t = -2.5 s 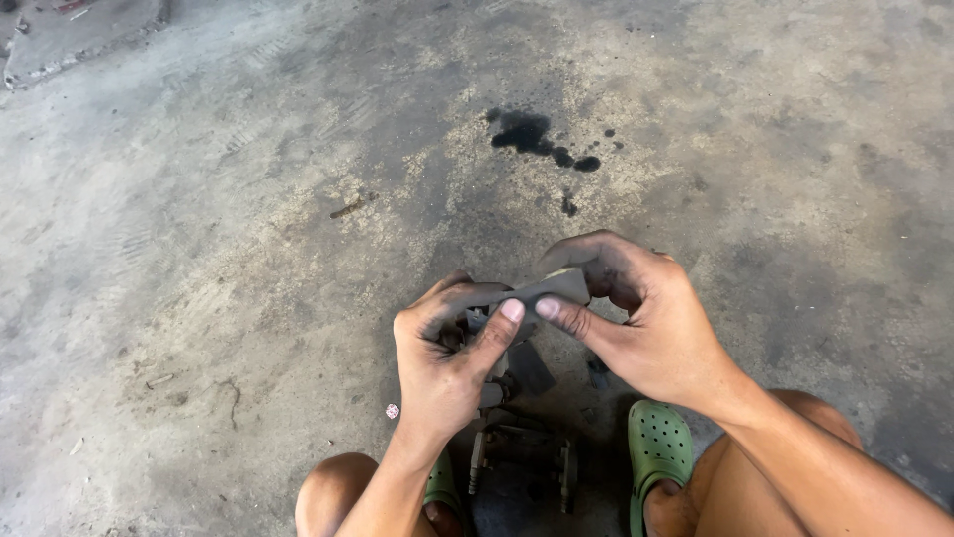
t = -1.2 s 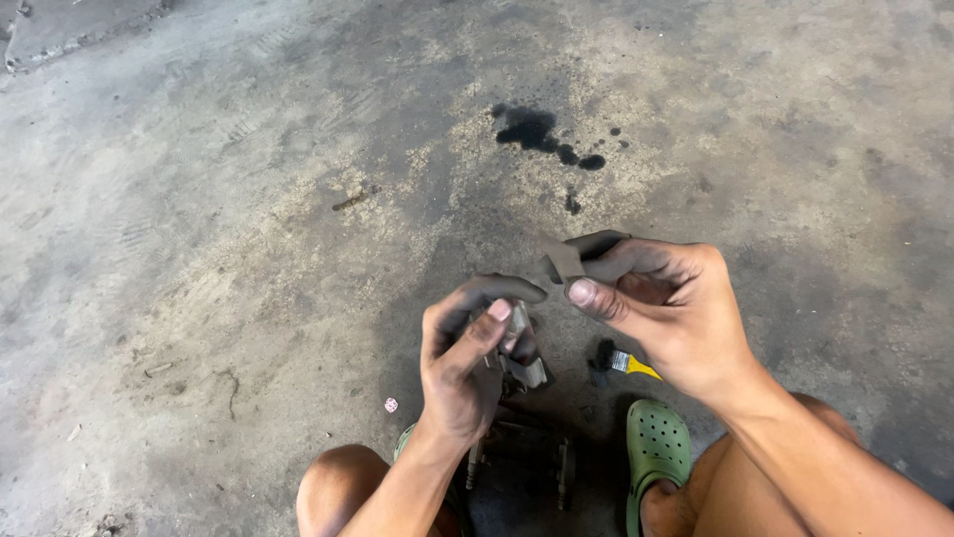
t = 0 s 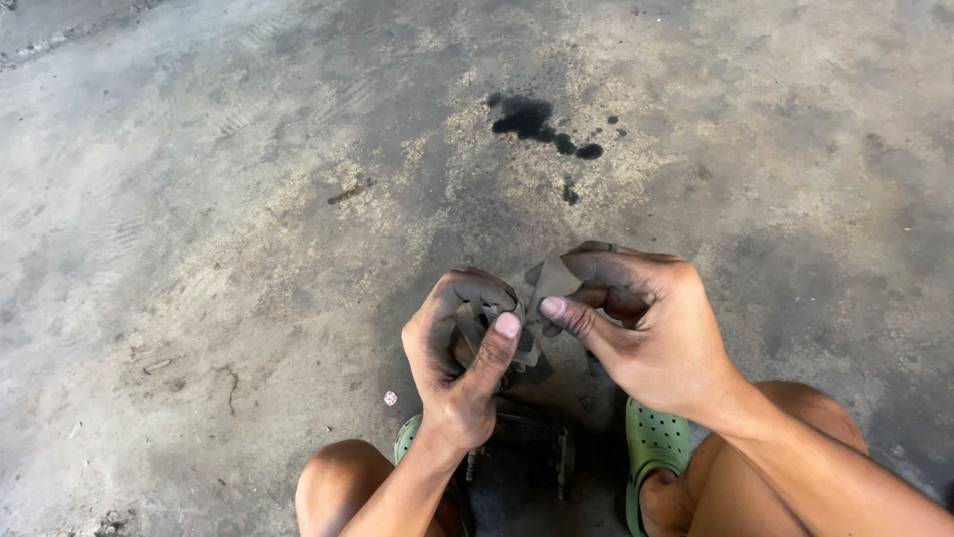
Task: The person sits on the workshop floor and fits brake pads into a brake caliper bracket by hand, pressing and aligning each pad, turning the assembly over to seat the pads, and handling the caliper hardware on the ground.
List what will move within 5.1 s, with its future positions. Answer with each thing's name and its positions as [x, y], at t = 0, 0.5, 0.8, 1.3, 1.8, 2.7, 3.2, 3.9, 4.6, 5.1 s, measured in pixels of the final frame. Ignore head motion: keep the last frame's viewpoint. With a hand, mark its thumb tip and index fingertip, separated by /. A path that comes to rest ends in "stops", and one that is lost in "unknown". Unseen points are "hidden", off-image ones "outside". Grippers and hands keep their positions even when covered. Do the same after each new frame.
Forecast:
grey sandpaper piece: [553, 282] [547, 282] [537, 293] [529, 297] [562, 288] [555, 310] [541, 313] [533, 317] [528, 328] [538, 324]
metal brake pad clip: [499, 328] [498, 328] [508, 332] [506, 334] [510, 329] [508, 342] [495, 332] [500, 331] [499, 340] [457, 312]
left hand: [513, 318]/[505, 309] [514, 317]/[511, 311] [523, 315]/[523, 314] [524, 322]/[522, 320] [485, 315]/[491, 313] [497, 336]/[499, 326] [518, 334]/[509, 323] [504, 340]/[495, 326] [493, 338]/[492, 333] [415, 306]/[427, 292]
right hand: [551, 306]/[550, 289] [548, 309]/[550, 295] [553, 314]/[558, 298] [550, 309]/[559, 304] [564, 311]/[572, 304] [556, 321]/[559, 301] [543, 331]/[555, 316] [547, 335]/[550, 303] [536, 350]/[541, 319] [542, 340]/[549, 315]

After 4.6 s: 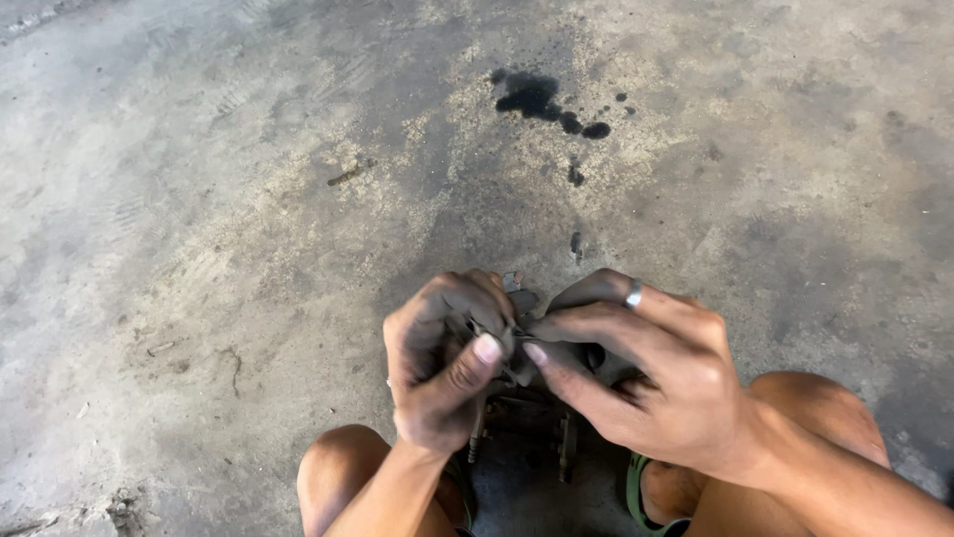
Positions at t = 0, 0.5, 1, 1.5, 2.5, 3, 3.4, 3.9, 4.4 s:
grey sandpaper piece: [532, 334] [543, 330] [517, 353] [511, 354] [520, 348] [533, 340] stops
metal brake pad clip: [502, 348] [458, 318] [451, 325] [452, 325] [419, 333] [475, 343] [506, 346] stops
left hand: [495, 346]/[495, 339] [415, 313]/[428, 296] [413, 321]/[422, 309] [418, 321]/[430, 312] [369, 335]/[386, 327] [433, 338]/[447, 324] [482, 353]/[491, 338] [483, 356]/[493, 342] [489, 356]/[498, 341]
right hand: [540, 356]/[546, 325] [547, 346]/[555, 320] [522, 371]/[533, 346] [518, 371]/[532, 347] [523, 364]/[539, 354] [534, 352]/[552, 335] [537, 350]/[555, 342] stops

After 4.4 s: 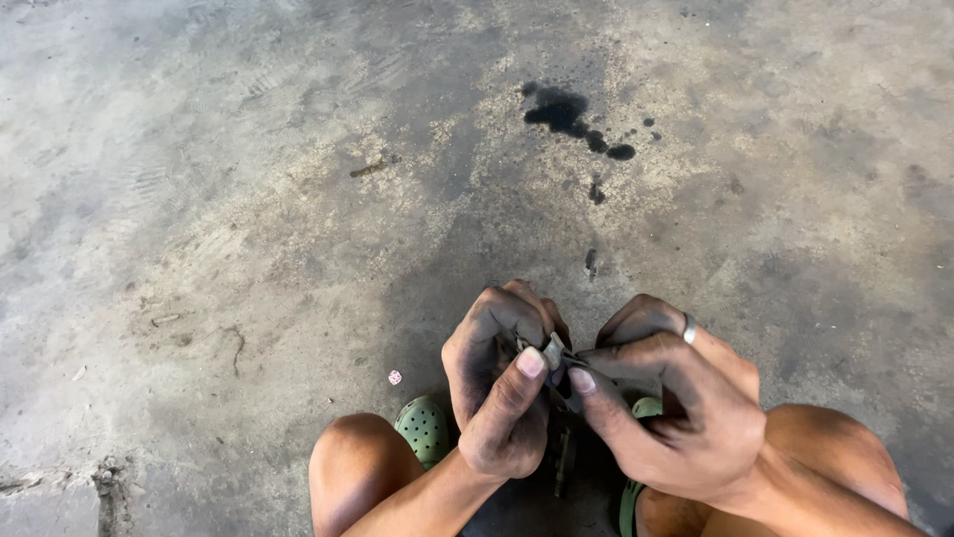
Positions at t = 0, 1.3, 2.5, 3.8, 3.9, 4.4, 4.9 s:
grey sandpaper piece: [575, 361] [591, 334] [640, 281] [628, 262] [626, 270] [628, 281] [564, 360]
metal brake pad clip: [553, 358] [552, 366] [559, 264] [521, 276] [518, 273] [553, 273] [528, 325]
left hand: [535, 364]/[539, 351] [518, 354]/[527, 348] [595, 279]/[563, 261] [557, 261]/[550, 217] [556, 253]/[571, 239] [593, 262]/[607, 263] [554, 290]/[567, 302]
right hand: [581, 365]/[600, 360] [590, 345]/[605, 337] [621, 312]/[633, 290] [608, 289]/[606, 249] [604, 312]/[601, 265] [619, 304]/[616, 292] [576, 367]/[577, 362]

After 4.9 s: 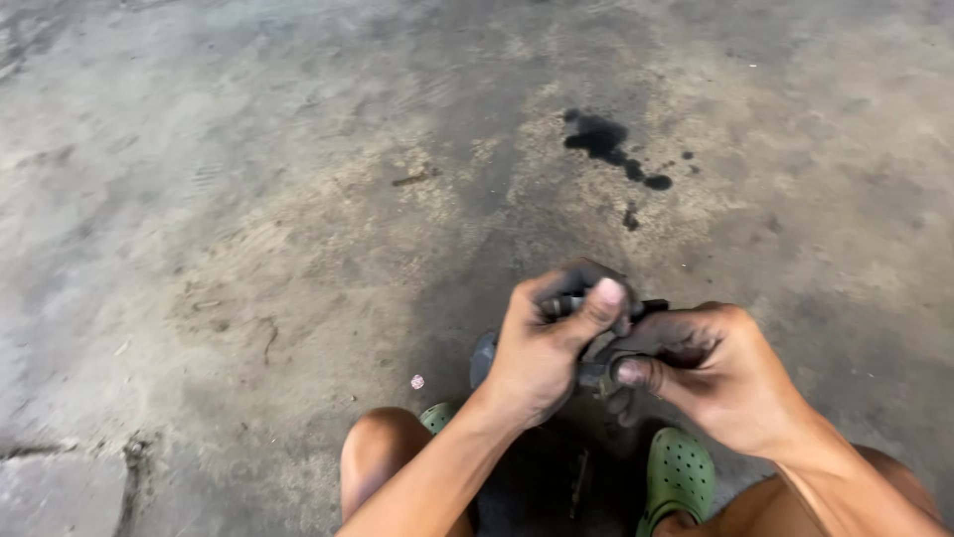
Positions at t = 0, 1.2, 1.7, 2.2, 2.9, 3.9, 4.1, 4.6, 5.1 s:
grey sandpaper piece: [611, 365] [626, 373] [639, 375] [640, 383] [690, 338] [632, 347] [662, 301] [693, 285] [656, 328]
metal brake pad clip: [584, 324] [600, 342] [603, 350] [606, 358] [592, 347] [616, 362] [611, 310] [600, 262] [600, 327]
left hand: [615, 291]/[623, 306] [596, 284]/[620, 330] [604, 287]/[619, 334] [608, 292]/[626, 336] [558, 272]/[616, 318] [546, 293]/[661, 335] [566, 278]/[613, 245] [576, 286]/[600, 282] [587, 329]/[583, 330]
right hand: [624, 373]/[624, 369] [606, 398]/[593, 374] [613, 402]/[594, 389] [621, 408]/[604, 394] [666, 350]/[667, 332] [630, 365]/[606, 315] [653, 322]/[644, 303] [675, 297]/[672, 263] [640, 344]/[637, 312]

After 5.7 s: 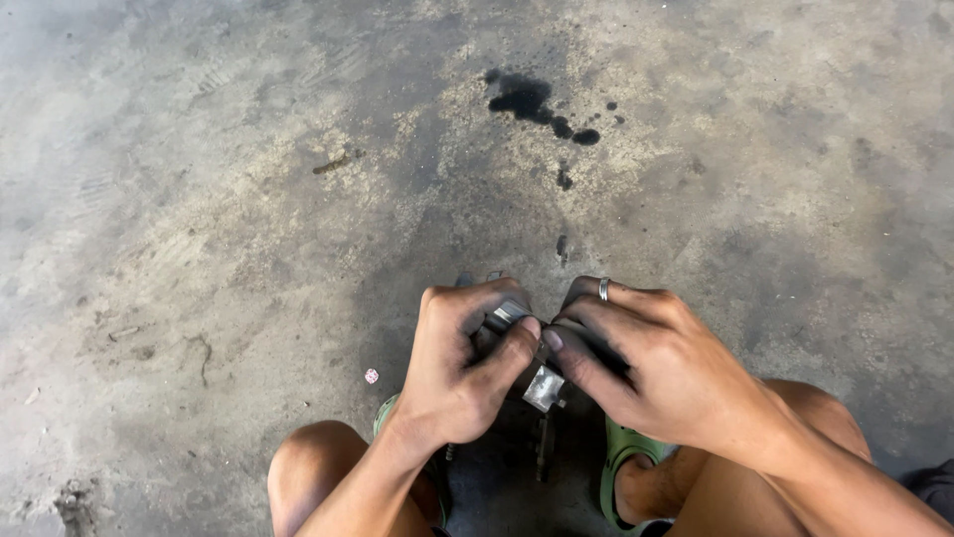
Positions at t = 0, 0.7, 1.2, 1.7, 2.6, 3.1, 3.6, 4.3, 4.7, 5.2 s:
grey sandpaper piece: [574, 330] [614, 288] [573, 314] [555, 286] [548, 297] [551, 311] [617, 240] [565, 274] [563, 283] [577, 250]
metal brake pad clip: [525, 346] [490, 316] [508, 320] [491, 266] [500, 284] [495, 289] [521, 309] [496, 290] [502, 298] [495, 307]
left hand: [531, 329]/[519, 341] [484, 297]/[477, 319] [509, 303]/[500, 322] [508, 270]/[494, 277] [513, 286]/[512, 308] [508, 290]/[504, 310] [534, 314]/[517, 333] [478, 304]/[511, 242] [471, 308]/[514, 251] [444, 306]/[498, 252]
right hand: [561, 359]/[568, 334] [599, 311]/[590, 287] [565, 332]/[558, 301] [545, 296]/[553, 279] [543, 305]/[558, 299] [548, 326]/[567, 318] [609, 240]/[625, 207] [597, 305]/[564, 236] [555, 301]/[555, 276] [584, 273]/[568, 237]

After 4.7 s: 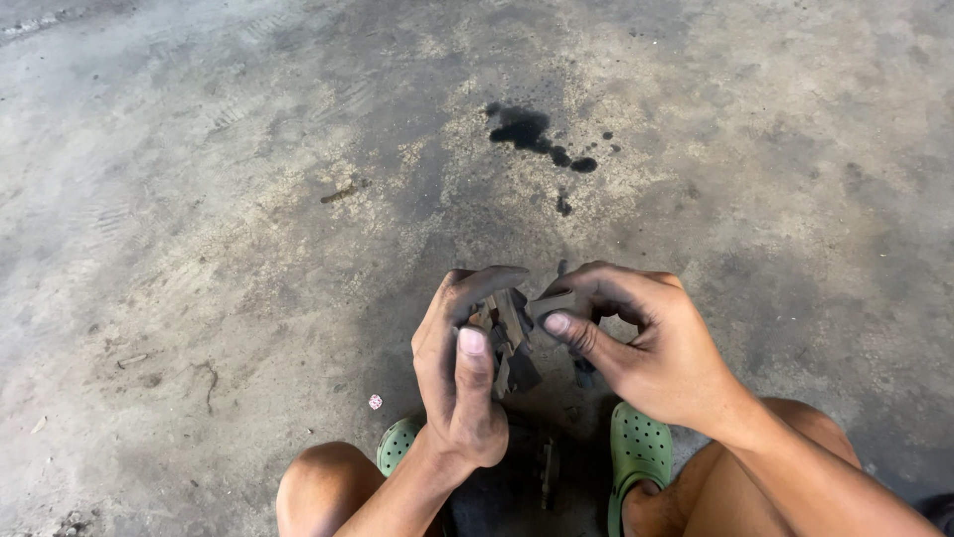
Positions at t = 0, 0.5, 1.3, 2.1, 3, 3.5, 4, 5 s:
grey sandpaper piece: [559, 309] [571, 277] [561, 327] [529, 353] [525, 352] [532, 348] [558, 339] [543, 320]
metal brake pad clip: [499, 324] [494, 332] [485, 343] [482, 351] [485, 349] [495, 360] [488, 357] [507, 342]
left hand: [470, 333]/[511, 279] [446, 331]/[496, 280] [412, 314]/[499, 292] [425, 331]/[496, 308] [435, 321]/[501, 308] [444, 331]/[510, 315] [419, 334]/[509, 317] [470, 323]/[514, 275]
right hand: [551, 326]/[551, 302] [578, 299]/[563, 265] [553, 335]/[559, 304] [513, 354]/[553, 367] [520, 353]/[561, 366] [526, 351]/[562, 368] [556, 332]/[583, 325] [543, 325]/[546, 297]

